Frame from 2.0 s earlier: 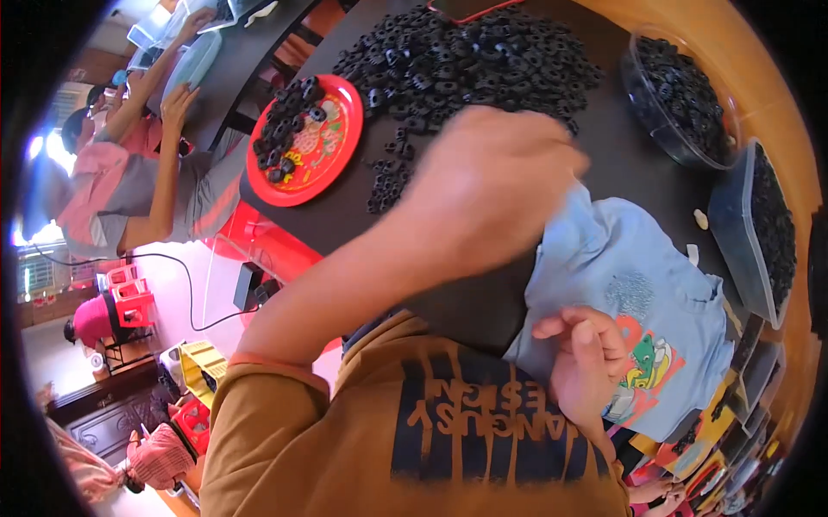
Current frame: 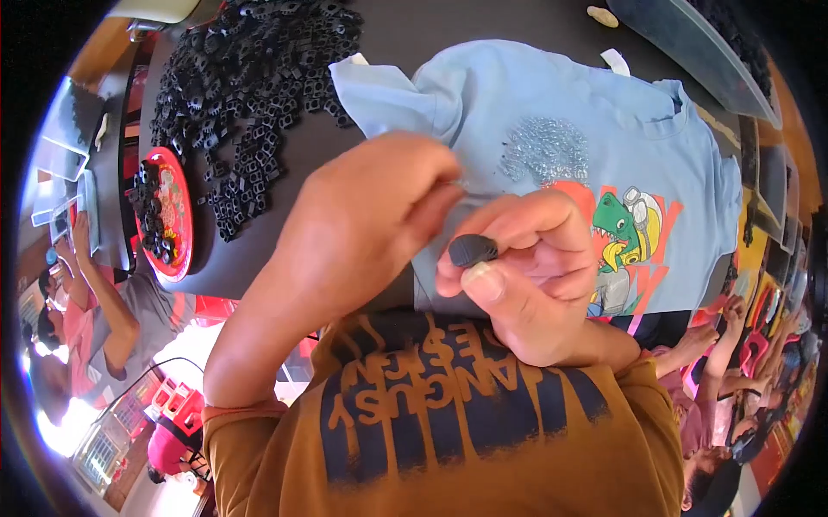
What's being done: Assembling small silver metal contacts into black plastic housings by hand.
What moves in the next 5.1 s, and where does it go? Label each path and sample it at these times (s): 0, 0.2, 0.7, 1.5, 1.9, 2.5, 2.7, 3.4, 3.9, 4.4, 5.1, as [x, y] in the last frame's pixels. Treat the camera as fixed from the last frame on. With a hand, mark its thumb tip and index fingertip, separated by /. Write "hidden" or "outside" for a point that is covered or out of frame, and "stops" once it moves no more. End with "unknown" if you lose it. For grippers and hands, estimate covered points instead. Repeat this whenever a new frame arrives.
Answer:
round black plastic housing: [472, 249] [445, 242] [434, 249] hidden hidden [383, 281] [351, 282] [394, 267] [392, 271] [392, 283] [401, 287]
small silver metal spring: hidden [392, 219] [396, 250] hidden hidden [379, 280] [381, 277] [390, 266] [386, 271] [385, 283] hidden
small black plastic insert: hidden hidden hidden hidden hidden hidden hidden hidden [340, 280] [366, 286] [389, 290]
left hand: [444, 212]/[438, 191] [368, 230]/[369, 204] [373, 261]/[382, 240] [385, 294]/[406, 270] [388, 304]/[403, 268] [264, 208]/[254, 187] [233, 215]/[228, 190] [244, 205]/[240, 194] [322, 288]/[329, 252] [348, 296]/[361, 265] [350, 294]/[385, 267]
right hand: [468, 287]/[492, 238] [449, 278]/[457, 223] [437, 281]/[430, 226] [425, 284]/[418, 262] [419, 289]/[410, 263] [385, 301]/[378, 269] [357, 305]/[362, 280] [387, 292]/[394, 265] [387, 294]/[382, 258] [389, 305]/[385, 273] [399, 304]/[404, 281]

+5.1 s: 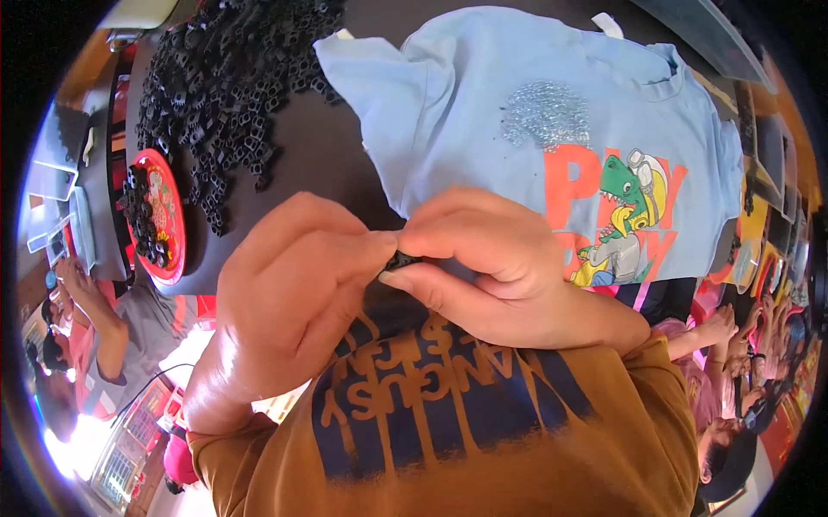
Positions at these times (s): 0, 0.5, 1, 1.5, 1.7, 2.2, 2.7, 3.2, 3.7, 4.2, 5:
round black plastic housing: [402, 260] [382, 242] [378, 262] [396, 254] [397, 257] [410, 252] [416, 234] [422, 216] hidden hidden hidden
small black plastic insert: [389, 264] [342, 233] [354, 258] [365, 249] [377, 258] [398, 254] hidden hidden hidden hidden hidden
left hand: [348, 272]/[384, 238] [326, 242]/[340, 214] [333, 264]/[354, 234] [343, 260]/[359, 232] [352, 271]/[367, 241] [378, 270]/[388, 224] [408, 253]/[409, 206] [414, 234]/[417, 166] unknown
right hand: [401, 278]/[405, 252] [388, 263]/[396, 243] [383, 284]/[392, 261] [403, 281]/[383, 242] [400, 278]/[394, 249] [412, 271]/[409, 249] [415, 259]/[413, 244] [451, 224]/[414, 219] [468, 201]/[430, 195] [437, 231]/[410, 219] [429, 222]/[408, 197]

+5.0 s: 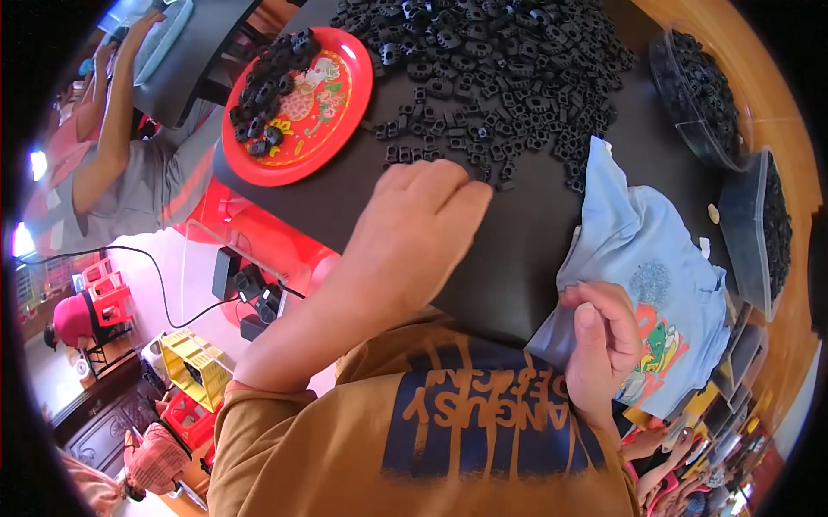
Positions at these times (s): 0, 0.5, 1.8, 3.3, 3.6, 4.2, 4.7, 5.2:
round black plastic housing: hidden hidden [594, 343] [601, 365] [615, 355] [623, 345] [618, 321] [615, 308]
small silver metal spring: hidden hidden hidden [639, 265] [642, 302] [619, 345] hidden hidden
left hand: [461, 221]/[484, 196] [547, 329]/[600, 308] [560, 341]/[610, 308] [631, 267]/[642, 257] [641, 294]/[646, 281] [606, 341]/[620, 330] [592, 327]/[636, 334] [580, 317]/[627, 301]
right hand: [581, 313]/[580, 290] [568, 339]/[577, 313] [599, 362]/[592, 339] [594, 382]/[599, 363] [604, 372]/[609, 354] [624, 355]/[606, 347] [636, 315]/[607, 333] [633, 309]/[599, 329]

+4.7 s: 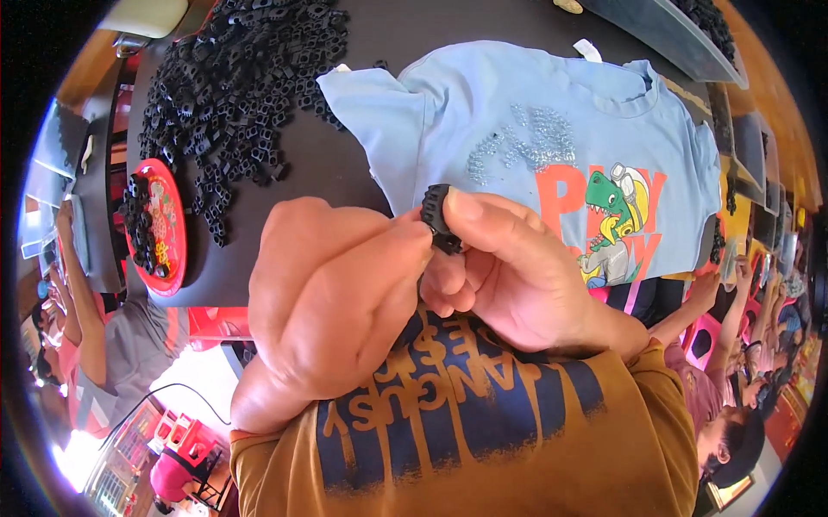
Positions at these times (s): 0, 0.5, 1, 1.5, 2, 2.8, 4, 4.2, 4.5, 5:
round black plastic housing: [439, 217] [422, 205] [417, 243] [420, 194] [416, 212] [410, 236] [416, 238] [417, 238] [421, 235] [417, 225]
small silver metal spring: hidden hidden hidden [412, 195] [408, 213] [405, 234] hidden hidden hidden hidden
small black plastic insert: hidden hidden hidden hidden [383, 238] [375, 240] [394, 232] [395, 231] [405, 235] hidden
left hand: [409, 246]/[423, 228] [412, 237]/[409, 191] [412, 273]/[396, 212] [402, 229]/[390, 203] [373, 250]/[363, 230] [362, 254]/[374, 213] [370, 248]/[374, 226] [368, 247]/[380, 220] [390, 250]/[395, 215] [404, 241]/[399, 199]
right hand: [462, 192]/[436, 240] [454, 188]/[421, 241] [449, 217]/[403, 233] [464, 180]/[406, 184] [465, 193]/[405, 194] [431, 248]/[404, 226] [419, 257]/[408, 226] [419, 256]/[403, 229] [427, 255]/[408, 225] [427, 242]/[404, 223]

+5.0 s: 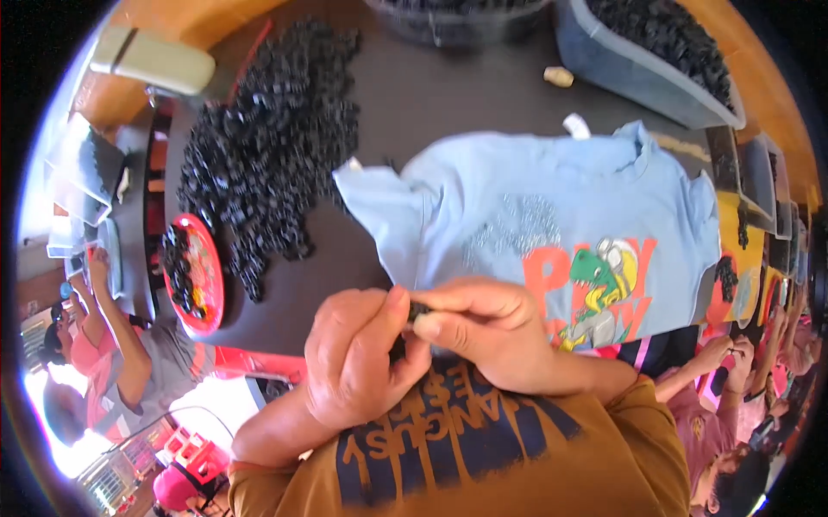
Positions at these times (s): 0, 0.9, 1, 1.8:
left hand: [410, 321]/[403, 295] [419, 188]/[420, 131] [394, 229]/[393, 181] [278, 335]/[261, 327]
right hand: [427, 325]/[409, 310] [441, 323]/[417, 307] [440, 327]/[416, 312] [400, 273]/[382, 200]

